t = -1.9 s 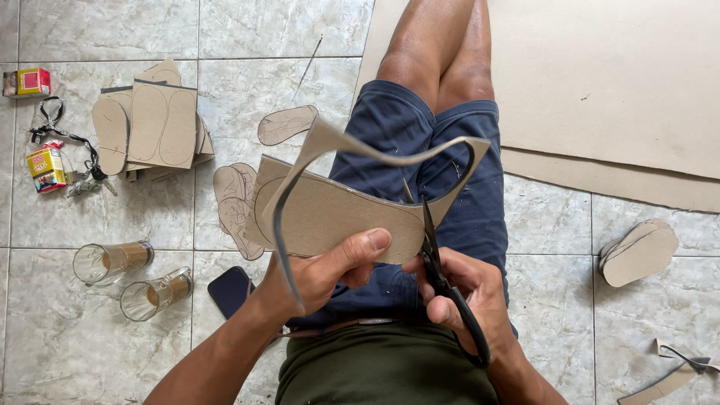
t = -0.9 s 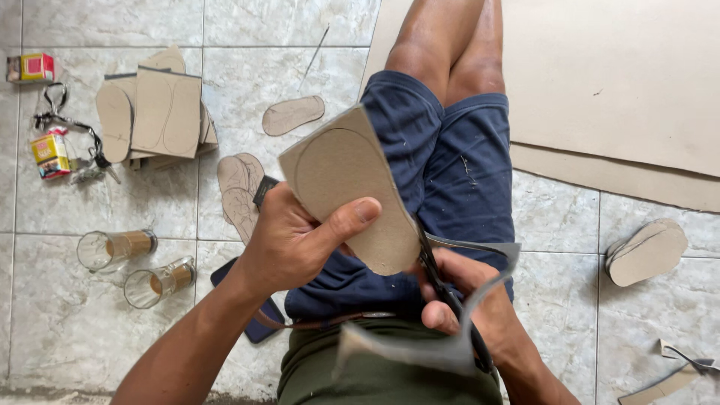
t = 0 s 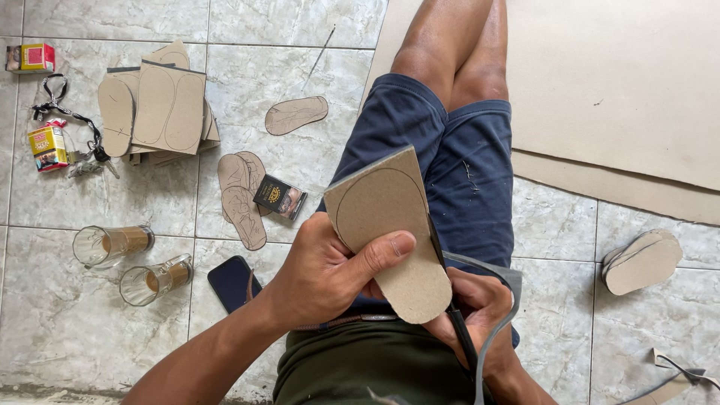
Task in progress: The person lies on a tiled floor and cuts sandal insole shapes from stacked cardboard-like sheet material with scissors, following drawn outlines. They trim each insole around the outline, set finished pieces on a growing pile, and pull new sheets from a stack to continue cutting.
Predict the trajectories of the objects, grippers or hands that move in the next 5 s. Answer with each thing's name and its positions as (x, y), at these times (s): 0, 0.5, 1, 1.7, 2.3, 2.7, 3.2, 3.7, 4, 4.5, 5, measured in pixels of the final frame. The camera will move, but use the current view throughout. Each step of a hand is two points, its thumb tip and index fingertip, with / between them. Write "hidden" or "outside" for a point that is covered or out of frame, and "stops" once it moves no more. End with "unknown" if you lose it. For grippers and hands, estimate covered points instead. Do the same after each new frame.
black scissors: (450, 301) (458, 305) (457, 299) (452, 294) (442, 290) (447, 277) (448, 281) (446, 280) (444, 278) (439, 281) (436, 287)
tan insole with gray backing: (390, 234) (405, 260) (412, 283) (397, 304) (356, 271) (366, 245) (362, 247) (349, 238) (352, 242) (343, 236) (339, 238)
thin curved offcut strip: (509, 304) (510, 303) (506, 297) (516, 297) (508, 283) (511, 273) (510, 276) (514, 268) (507, 265) (503, 266) (508, 283)
left hand: (403, 243)/(414, 241) (403, 246)/(418, 245) (409, 260)/(423, 256) (405, 271)/(423, 272) (402, 255)/(404, 256) (391, 237)/(412, 242) (395, 242)/(416, 246) (382, 237)/(393, 237) (385, 242)/(394, 243) (382, 243)/(387, 242) (377, 253)/(379, 255)
right hand: (416, 307)/(421, 286) (427, 301)/(431, 282) (429, 302)/(421, 270) (425, 307)/(418, 289) (425, 313)/(420, 297) (431, 298)/(414, 268) (452, 318)/(411, 274) (447, 317)/(413, 275) (443, 307)/(421, 283) (439, 312)/(422, 291) (431, 324)/(412, 289)

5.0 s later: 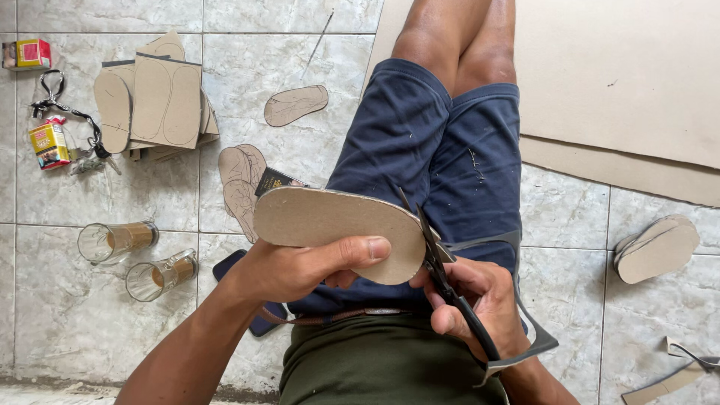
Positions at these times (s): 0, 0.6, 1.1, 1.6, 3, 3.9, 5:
black scissors: (441, 279) (441, 285) (447, 289) (491, 246) (489, 238) (508, 241) (477, 249)
tan insole with gray backing: (340, 231) (347, 234) (348, 231) (427, 229) (410, 220) (429, 225) (444, 251)
thin curved offcut strip: (518, 276) (519, 264) (535, 262) (545, 273) (507, 226) (487, 207) (487, 207)
left hand: (379, 246)/(381, 247) (377, 259)/(384, 253) (371, 261)/(350, 268) (400, 216)/(400, 164) (404, 235)/(419, 204) (421, 244)/(435, 238) (439, 238)/(449, 212)
right hand: (437, 318)/(417, 281) (439, 332)/(434, 304) (436, 342)/(448, 311) (436, 279)/(435, 251) (448, 271)/(437, 249) (455, 264)/(458, 239) (447, 264)/(434, 267)

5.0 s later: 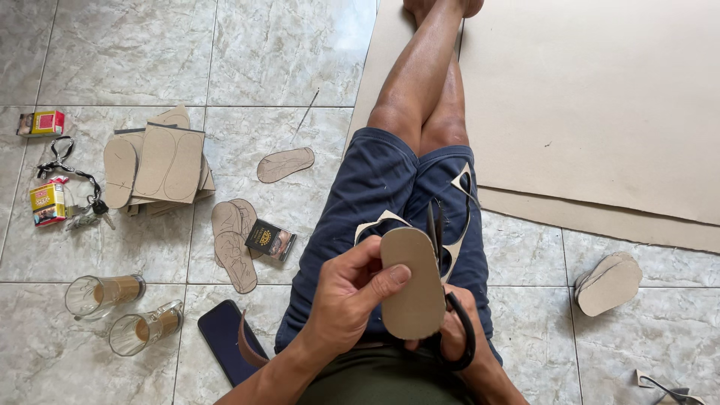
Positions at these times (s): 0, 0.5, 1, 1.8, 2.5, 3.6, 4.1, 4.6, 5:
black scissors: (446, 287) (436, 294) (441, 303) (461, 301) (615, 332) (408, 263) (420, 244) (421, 241) (419, 247)
tan insole with gray backing: (411, 282) (398, 296) (382, 295) (393, 288) (621, 293) hidden hidden hidden hidden
tan sheet with insole outlines: (169, 163) (169, 163) (169, 163) (169, 163) (169, 163) (169, 163) (169, 163) (172, 150) (301, 178)
left hand: (405, 271)/(414, 250) (393, 276)/(400, 269) (385, 274)/(392, 269) (388, 270)/(395, 262) (410, 261)/(414, 231) (282, 211)/(284, 202) (177, 178)/(153, 164) (210, 159)/(157, 140) (334, 214)/(271, 140)
right hand: (421, 301)/(410, 306) (411, 309)/(425, 278) (417, 311)/(430, 302) (434, 318)/(430, 307) (598, 316)/(595, 319) (390, 291)/(395, 256) (405, 256)/(405, 252) (404, 254)/(404, 249) (404, 258)/(399, 250)

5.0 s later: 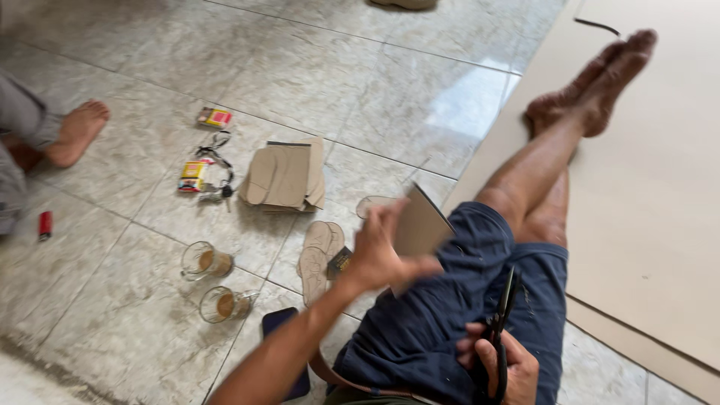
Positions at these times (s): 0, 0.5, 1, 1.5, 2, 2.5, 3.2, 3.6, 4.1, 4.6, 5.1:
black scissors: (496, 334) (533, 341) (510, 367) (532, 349) (502, 372) (504, 371) (489, 374) (495, 384) (491, 390) (504, 395) (503, 398)
tan sheet with insole outlines: (419, 231) (476, 283) (452, 218) (449, 217) (446, 217) (488, 258) (478, 266) (484, 289) (481, 296) (489, 310) (490, 320)
left hand: (438, 271)/(402, 192) (445, 285)/(453, 288) (451, 275)/(457, 286) (643, 134)/(633, 139) (445, 277)/(450, 284) (475, 306)/(469, 325) (471, 305)/(462, 325) (476, 322)/(469, 346) (469, 322)/(464, 350) (480, 320)/(479, 338) (476, 302)/(475, 315)
right hand: (479, 338)/(473, 329) (519, 348)/(498, 359) (520, 390)/(479, 376) (540, 351)/(497, 346) (510, 394)/(473, 370) (511, 394)/(467, 343) (465, 391)/(474, 393) (466, 380)/(468, 365) (463, 385)/(464, 387) (477, 376)/(482, 362) (470, 380)/(473, 369)

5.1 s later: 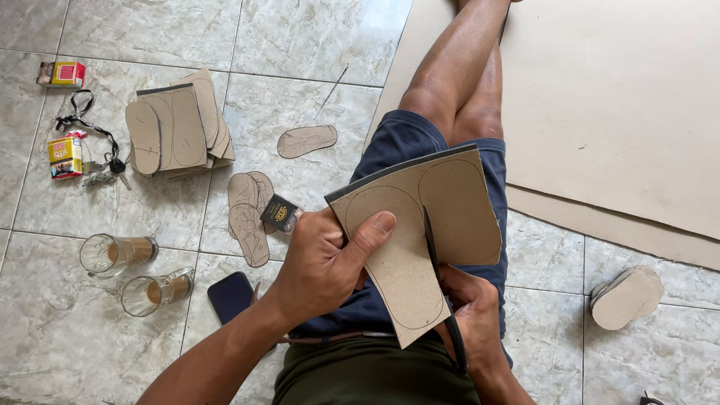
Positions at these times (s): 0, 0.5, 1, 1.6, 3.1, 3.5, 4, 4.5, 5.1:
tan sheet with insole outlines: (405, 239) (402, 242) (397, 270) (392, 286) (359, 252) (365, 262) (357, 253) (352, 254) (345, 236)
tan half sheet with one outline: hidden hidden hidden hidden (451, 245) (457, 247) (380, 203) (403, 186) (402, 192)
left hand: (387, 223)/(395, 235) (387, 223)/(395, 231) (393, 238)/(405, 244) (400, 249)/(407, 256) (411, 266)/(411, 256) (403, 258)/(414, 270) (396, 253)/(404, 259) (391, 259)/(398, 258) (381, 256)/(382, 253)
right hand: (412, 294)/(416, 282) (412, 300)/(417, 288) (423, 300)/(425, 296) (418, 306)/(420, 293) (424, 311)/(417, 285) (439, 318)/(423, 286) (440, 316)/(423, 296) (441, 321)/(413, 283) (438, 337)/(413, 299)

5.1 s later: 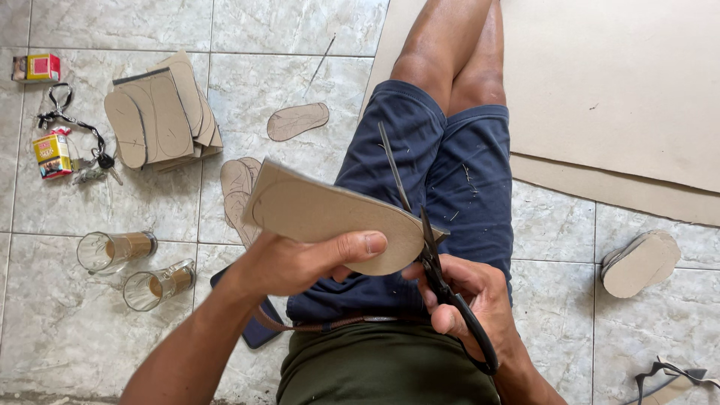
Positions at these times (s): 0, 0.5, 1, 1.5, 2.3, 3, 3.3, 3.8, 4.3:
black scissors: (441, 287) (441, 290) (439, 295) (441, 299) (452, 303) (457, 289) (460, 317) (450, 300) (443, 293)
tan sheet with insole outlines: (335, 220) (347, 209) (362, 207) (376, 229) (402, 267) (421, 292) (413, 303) (400, 316) (377, 318)
tan half sheet with one outline: (394, 169) (392, 144) (411, 151) (407, 170) (394, 175) (393, 197) stops
left hand: (374, 240)/(376, 236) (362, 216)/(370, 214) (367, 210)/(377, 212) (381, 222)/(385, 224) (404, 254)/(416, 255) (411, 257)/(425, 249) (405, 258)/(425, 252) (407, 270)/(422, 273) (399, 276)/(415, 282)
right hand: (439, 321)/(413, 280) (436, 322)/(420, 287) (420, 332)/(418, 302) (410, 310)/(421, 310) (414, 303)/(414, 284) (421, 311)/(420, 280) (415, 315)/(416, 288) (428, 313)/(420, 285) (426, 317)/(422, 295)

